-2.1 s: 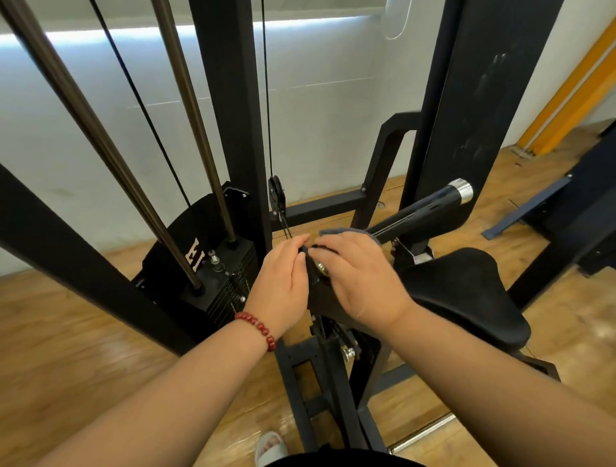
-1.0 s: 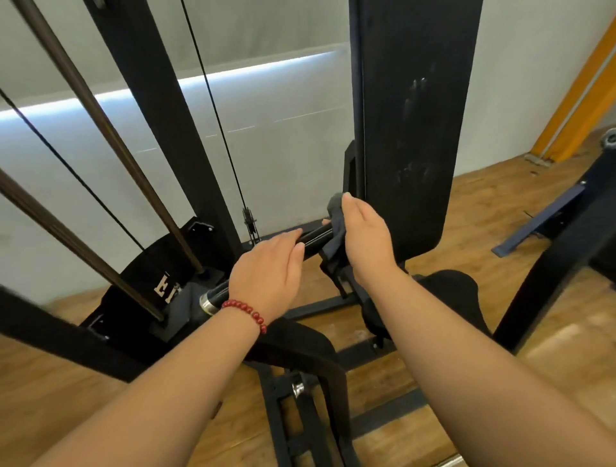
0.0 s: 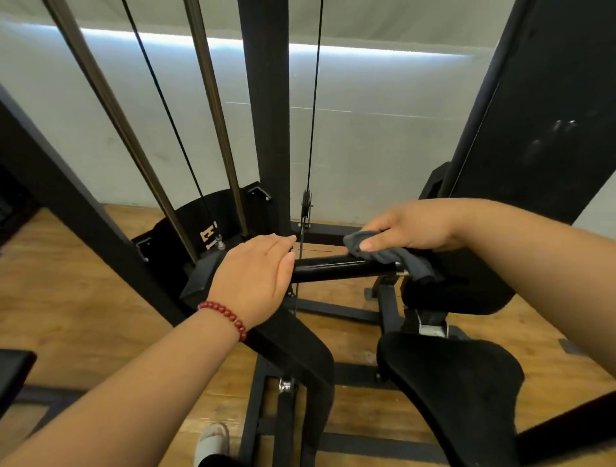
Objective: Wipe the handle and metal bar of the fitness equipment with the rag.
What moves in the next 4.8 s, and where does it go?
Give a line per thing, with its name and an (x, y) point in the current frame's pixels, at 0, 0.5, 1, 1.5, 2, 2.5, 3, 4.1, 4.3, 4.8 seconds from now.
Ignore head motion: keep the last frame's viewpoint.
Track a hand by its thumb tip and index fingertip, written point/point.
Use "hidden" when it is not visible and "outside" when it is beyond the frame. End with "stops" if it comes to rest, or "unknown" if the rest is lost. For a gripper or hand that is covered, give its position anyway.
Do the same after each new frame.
gray and purple rag: (390, 255) (367, 257) (310, 261) (301, 262) (304, 266) (308, 259) (318, 259) (427, 249) (409, 254) (406, 263)
left hand: (294, 250)/(294, 237) (257, 248)/(258, 229) (228, 245)/(235, 228) (222, 248)/(229, 231) (223, 251)/(232, 233) (226, 253)/(235, 236) (241, 249)/(249, 234) (332, 245)/(332, 235) (359, 238)/(353, 234) (359, 241)/(348, 241)
right hand: (355, 249)/(353, 259) (318, 252)/(322, 260) (262, 259)/(269, 269) (268, 260)/(275, 273) (270, 264)/(277, 268) (278, 257)/(287, 275) (286, 256)/(295, 277) (388, 242)/(388, 255) (377, 239)/(374, 246) (381, 232)/(372, 248)

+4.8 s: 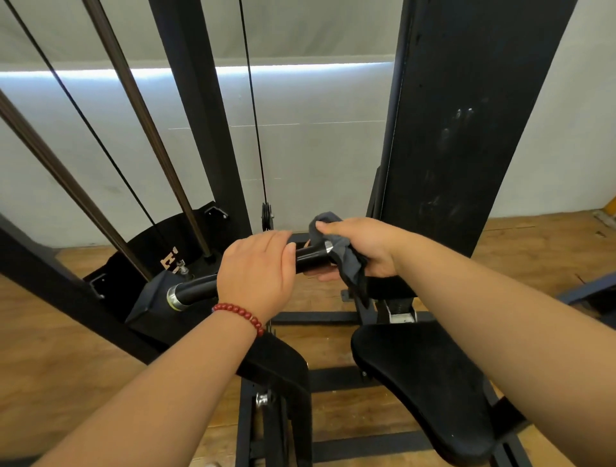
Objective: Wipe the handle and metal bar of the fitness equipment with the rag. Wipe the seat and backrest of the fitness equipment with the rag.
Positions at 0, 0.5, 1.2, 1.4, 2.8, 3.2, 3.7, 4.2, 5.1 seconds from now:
gray and purple rag: (342, 253) (351, 285) outside outside (513, 401) (522, 379) (523, 357) (529, 344) (519, 344)
left hand: (291, 238)/(288, 241) (294, 260)/(293, 246) outside/(302, 465) outside (517, 409)/(506, 393) (511, 369)/(517, 366) (509, 341)/(516, 345) (498, 325)/(489, 308) (473, 315)/(473, 320)
right hand: (313, 228)/(311, 244) (348, 258)/(347, 261) outside/(344, 438) outside/(369, 466) (520, 410)/(503, 367) (507, 384)/(501, 345) (529, 340)/(530, 343) (546, 312)/(543, 311) (564, 297)/(550, 292)

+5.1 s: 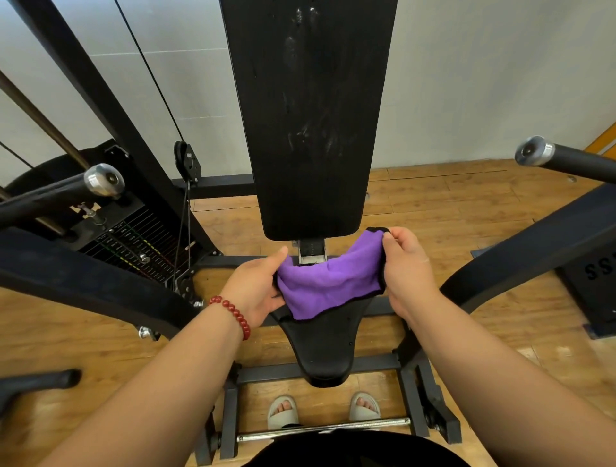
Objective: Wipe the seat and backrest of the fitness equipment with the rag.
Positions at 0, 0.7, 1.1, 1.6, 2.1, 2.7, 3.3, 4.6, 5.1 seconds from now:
gray and purple rag: (332, 279) (318, 267) (325, 266) (320, 283) (318, 283) (320, 276) (310, 284) (312, 288) (328, 296)
left hand: (286, 251)/(292, 256) (282, 269)/(281, 258) (322, 270)/(312, 230) (313, 257)/(316, 256) (301, 260)/(311, 253) (273, 251)/(297, 275) (291, 271)/(298, 260) (291, 269)/(296, 277) (288, 298)/(288, 284)
right hand: (388, 233)/(380, 229) (365, 241)/(361, 236) (322, 227)/(315, 227) (348, 237)/(354, 251) (335, 259)/(338, 265) (360, 237)/(336, 263) (341, 257)/(342, 262) (329, 265)/(317, 278) (333, 291)/(333, 277)

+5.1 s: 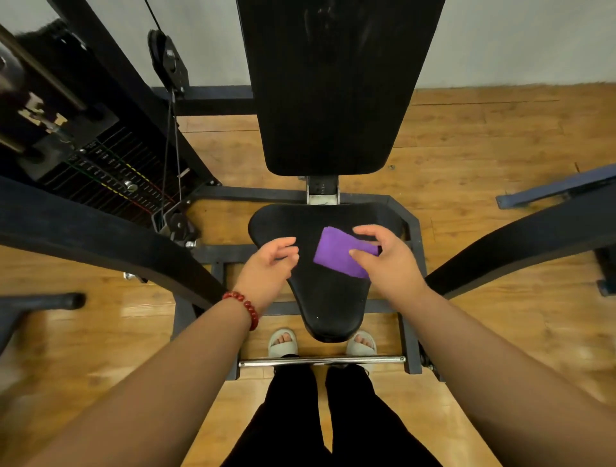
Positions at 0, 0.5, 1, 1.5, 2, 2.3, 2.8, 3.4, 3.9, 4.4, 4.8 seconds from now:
gray and purple rag: (344, 252) (324, 281) (311, 285) (315, 296) (323, 318) (329, 301) (330, 295) (325, 319) (327, 327) (330, 316) (332, 308)
left hand: (294, 253)/(295, 234) (300, 275)/(306, 258) (302, 286)/(309, 261) (307, 291)/(314, 270) (310, 307)/(316, 286) (307, 304)/(316, 286) (305, 304)/(319, 286) (303, 304)/(320, 283) (307, 305)/(323, 284) (305, 302)/(321, 283) (315, 326)/(325, 304)
right hand: (350, 248)/(352, 229) (316, 305)/(321, 277) (317, 296)/(314, 265) (326, 311)/(315, 276) (344, 335)/(320, 318) (344, 310)/(326, 294) (342, 298)/(326, 287) (336, 321)/(320, 309) (327, 329)/(313, 320) (326, 317)/(317, 305) (324, 307)/(321, 302)

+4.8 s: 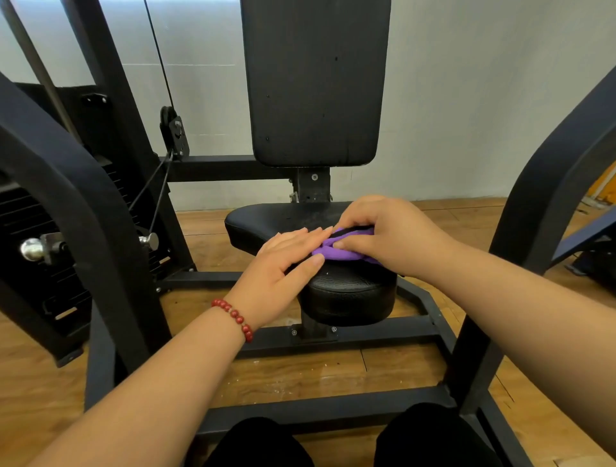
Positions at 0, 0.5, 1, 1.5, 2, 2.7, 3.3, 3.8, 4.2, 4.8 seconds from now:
gray and purple rag: (345, 245) (345, 243) (333, 282) (348, 259) (364, 233) (376, 250) (387, 218) (380, 221) (389, 214) (381, 221)
left hand: (321, 254)/(332, 224) (319, 253)/(329, 226) (302, 258)/(323, 233) (301, 254)/(329, 234) (327, 243)/(339, 229) (323, 243)/(342, 228) (346, 246)/(351, 220) (346, 247)/(351, 221) (351, 245)/(355, 222) (370, 232)/(360, 210)
right hand: (331, 239)/(326, 238) (342, 243)/(330, 230) (338, 281)/(321, 267) (350, 258)/(337, 249) (361, 232)/(353, 226) (369, 251)/(367, 241) (384, 217)/(378, 214) (380, 216)/(376, 211) (389, 211)/(387, 205) (382, 215)/(379, 212)

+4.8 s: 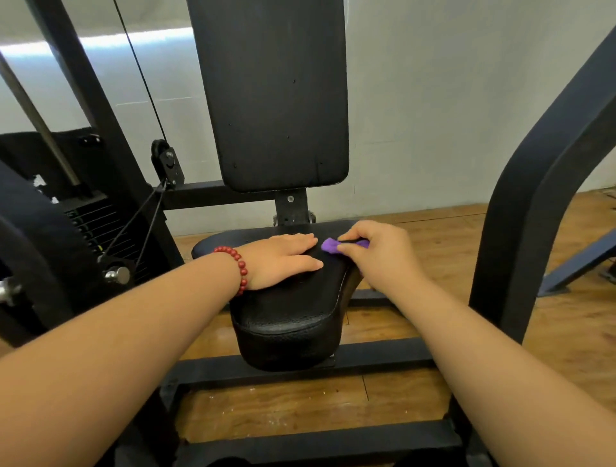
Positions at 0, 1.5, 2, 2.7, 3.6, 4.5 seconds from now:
gray and purple rag: (340, 246) (356, 240) (351, 229) (354, 218) (359, 211) (335, 211)
left hand: (323, 259)/(320, 234) (328, 246)/(321, 226) (329, 245)/(321, 224) stops
right hand: (339, 240)/(337, 236) (353, 240)/(353, 235) (350, 226)/(351, 225) (354, 218)/(357, 217) (347, 214)/(350, 212) (328, 217)/(329, 215)

